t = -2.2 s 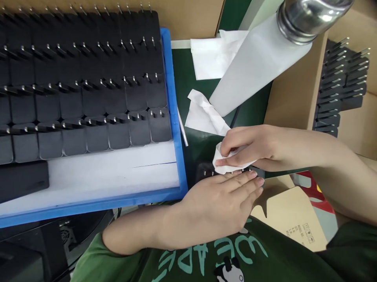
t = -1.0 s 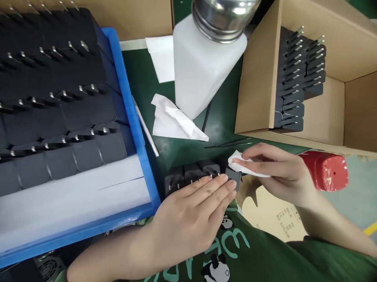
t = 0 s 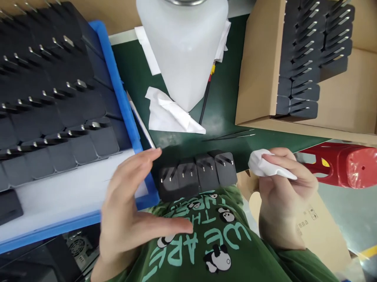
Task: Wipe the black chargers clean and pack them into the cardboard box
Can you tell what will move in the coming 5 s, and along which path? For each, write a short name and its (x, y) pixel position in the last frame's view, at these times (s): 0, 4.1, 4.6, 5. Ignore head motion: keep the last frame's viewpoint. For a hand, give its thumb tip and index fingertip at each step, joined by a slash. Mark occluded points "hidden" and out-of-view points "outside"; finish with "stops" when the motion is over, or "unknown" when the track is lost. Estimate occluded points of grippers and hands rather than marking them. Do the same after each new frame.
white wiping tissue: (266, 164) (233, 190) (196, 203) (273, 213)
pair of black chargers: (216, 171) (211, 176) (213, 175) (216, 178)
left hand: (187, 217)/(151, 159) (195, 190)/(191, 144) (184, 183)/(192, 145) (203, 192)/(192, 145)
right hand: (262, 162)/(267, 157) (229, 189)/(226, 185) (195, 207)/(180, 197) (247, 211)/(241, 196)

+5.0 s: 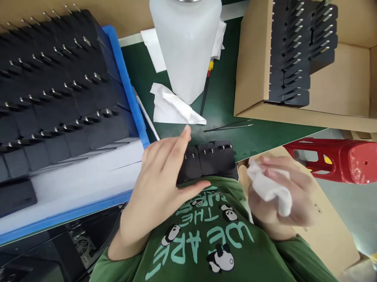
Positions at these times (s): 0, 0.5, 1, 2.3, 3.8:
white wiping tissue: (270, 186) (204, 178) (200, 172) hidden (224, 180)
left hand: (205, 177)/(194, 128) (196, 161)/(202, 145) (195, 159)/(201, 145) (208, 168)/(204, 142) (206, 181)/(193, 136)
right hand: (246, 189)/(240, 173) (212, 181)/(201, 164) (209, 179)/(199, 157) unknown

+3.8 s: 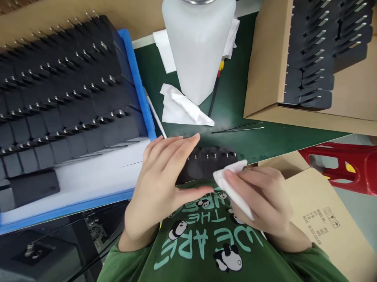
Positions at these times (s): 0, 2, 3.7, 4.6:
white wiping tissue: (231, 184) (193, 188) (249, 132) (199, 150)
pair of black chargers: (188, 168) (185, 165) (184, 165) (182, 163)
pair of black chargers: (219, 161) (216, 162) (212, 165) (213, 157)
left hand: (212, 184)/(201, 138) (187, 174)/(182, 141) (201, 206)/(215, 200) (224, 184)/(236, 175)
right hand: (234, 185)/(224, 176) (203, 195)/(189, 181) (250, 134)/(234, 137) (200, 143)/(195, 165)

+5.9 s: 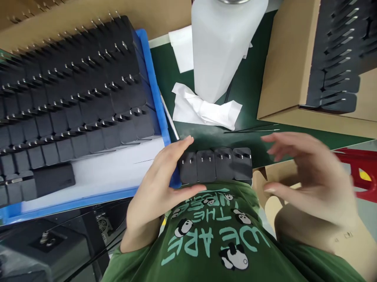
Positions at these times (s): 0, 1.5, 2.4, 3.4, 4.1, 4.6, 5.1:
pair of black chargers: (197, 167) (195, 171) (200, 170) (200, 165) (199, 165) (201, 183) (202, 187)
pair of black chargers: (233, 164) (226, 168) (233, 167) (232, 170) (235, 165) (285, 204) hidden
left hand: (203, 183)/(194, 138) (207, 178)/(204, 155) (208, 188)/(202, 148) (212, 176)/(207, 150) (209, 183)/(200, 143) (199, 198)/(207, 187) unknown
right hand: (260, 181)/(271, 136) (203, 200)/(211, 163) unknown

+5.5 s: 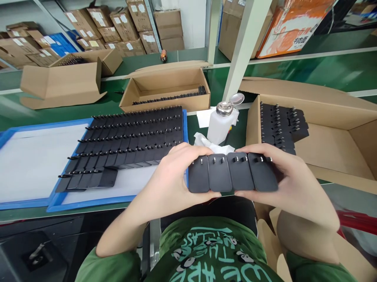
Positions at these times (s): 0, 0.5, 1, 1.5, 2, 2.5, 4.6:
pair of black chargers: (210, 173) (208, 177) (213, 182) (183, 173) (189, 179) (189, 181) (214, 200)
pair of black chargers: (252, 172) (240, 176) (227, 181) (245, 183) (229, 190) (230, 195) (301, 144)
left hand: (214, 188)/(215, 158) (212, 189)/(211, 165) (216, 193)/(215, 166) (151, 173)/(176, 156) (160, 176)/(188, 161) (162, 178)/(189, 161) (219, 234)/(214, 179)
right hand: (234, 187)/(238, 155) (226, 186)/(226, 162) (216, 192)/(220, 165) (266, 180)/(252, 159) (250, 180)/(232, 166) (252, 182)/(233, 168) (215, 222)/(224, 181)

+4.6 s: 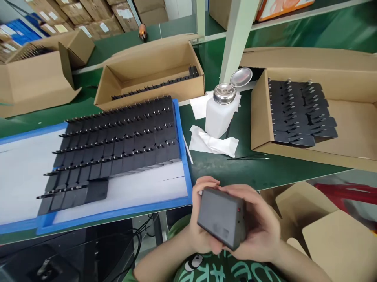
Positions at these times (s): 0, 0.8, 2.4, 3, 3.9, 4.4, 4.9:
pair of black chargers: (221, 218) (207, 191) (202, 192) (201, 192) (201, 194) stops
black tweezers: (249, 158) hidden (269, 186) (237, 172) (227, 165) (224, 162) (220, 164)
left hand: (232, 269)/(217, 186) (216, 205)/(209, 172) (214, 208)/(202, 174) (214, 208)/(202, 174) (213, 208)/(203, 175) (213, 209)/(200, 175) (212, 210)/(199, 174)
right hand: (224, 244)/(232, 193) (224, 157)/(220, 145) (245, 192)/(245, 189) (233, 179)/(239, 175) unknown

